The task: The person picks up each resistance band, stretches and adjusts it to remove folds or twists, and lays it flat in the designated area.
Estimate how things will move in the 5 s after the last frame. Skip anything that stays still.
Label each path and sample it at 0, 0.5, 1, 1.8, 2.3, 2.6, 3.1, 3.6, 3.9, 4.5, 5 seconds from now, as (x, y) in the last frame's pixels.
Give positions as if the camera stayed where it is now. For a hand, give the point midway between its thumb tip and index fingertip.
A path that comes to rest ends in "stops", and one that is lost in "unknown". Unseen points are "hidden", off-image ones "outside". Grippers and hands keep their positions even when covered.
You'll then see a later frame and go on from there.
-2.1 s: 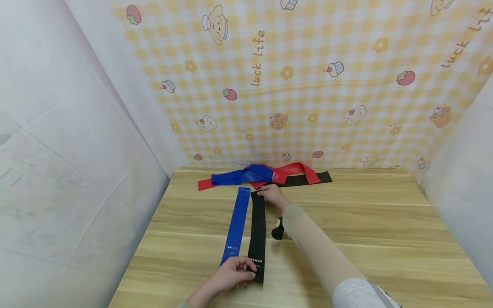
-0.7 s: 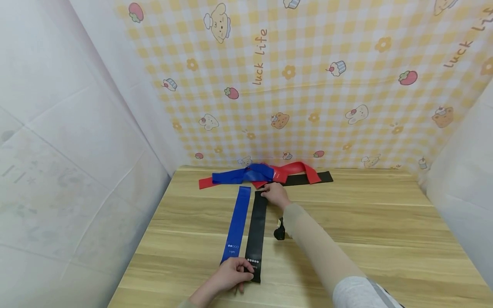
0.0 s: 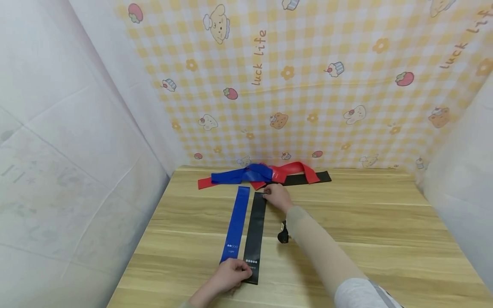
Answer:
blue resistance band: (245, 175) (245, 175) (245, 175) (245, 175) (245, 174) (245, 174) (242, 175) (234, 176) (226, 175) (221, 172) (220, 173)
left hand: (249, 279) (250, 270) (251, 270) (250, 270) (250, 270) (250, 268) (240, 214) (232, 179) (226, 175) (222, 174) (214, 175)
right hand: (261, 194) (266, 186) (263, 183) (264, 181) (263, 182) (263, 181) (254, 175) (235, 173) (225, 183) (217, 172) (224, 150)

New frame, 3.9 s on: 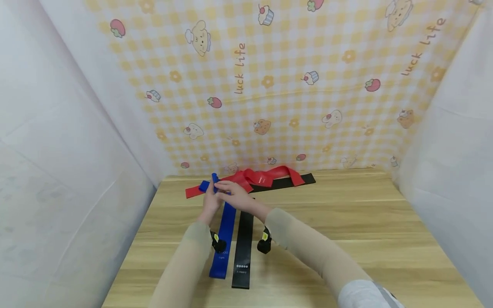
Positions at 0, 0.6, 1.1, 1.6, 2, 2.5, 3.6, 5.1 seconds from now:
blue resistance band: (213, 182) (208, 179) (207, 180) (234, 189) (258, 206) (268, 219) (271, 228) (270, 237)
left hand: (214, 182) (209, 181) (201, 182) (223, 203) (242, 222) (256, 233) (253, 242) (246, 246)
right hand: (212, 189) (204, 179) (210, 157) (262, 161) (292, 184) (306, 201) (309, 215) (306, 221)

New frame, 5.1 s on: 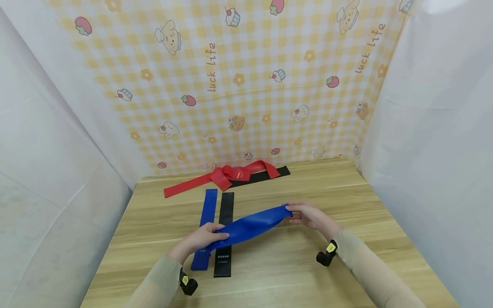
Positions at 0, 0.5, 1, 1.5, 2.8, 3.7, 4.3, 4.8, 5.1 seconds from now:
left hand: (226, 236) (223, 229) (222, 230) (221, 236) (223, 239) (222, 249) (226, 241) (228, 255) (230, 257)
right hand: (282, 208) (284, 211) (283, 212) (284, 208) (282, 199) (276, 192) (274, 188) (268, 185) (265, 183)

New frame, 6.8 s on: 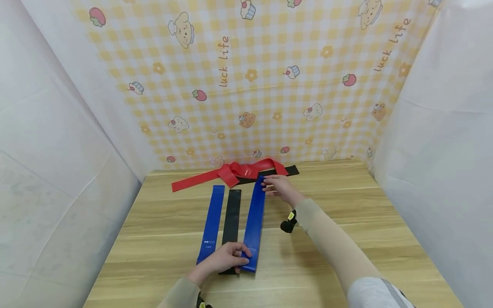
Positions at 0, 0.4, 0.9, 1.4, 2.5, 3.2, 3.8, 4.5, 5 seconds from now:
right hand: (262, 180) (259, 180) (257, 181) (257, 182) (252, 183) (251, 185) stops

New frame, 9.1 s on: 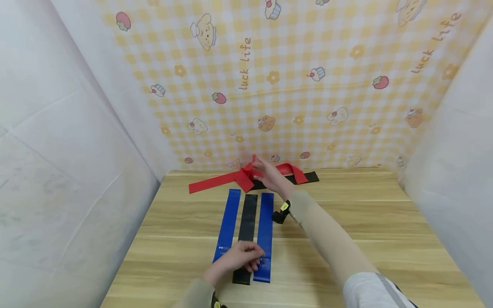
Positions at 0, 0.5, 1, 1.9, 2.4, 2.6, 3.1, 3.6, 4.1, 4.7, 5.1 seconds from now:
red resistance band: (248, 173) (249, 171) (253, 171) (260, 178) (263, 181) (264, 182) (267, 183) (273, 187) (277, 193) (281, 203) (282, 208)
left hand: (261, 255) (250, 194) (249, 173) (254, 174) (259, 180) (260, 181) (263, 181) (268, 183) (272, 184) stops
right hand: (253, 158) (253, 153) (259, 163) (267, 188) (268, 194) (267, 193) (268, 199) (273, 207) (275, 216) (280, 235) (282, 245)

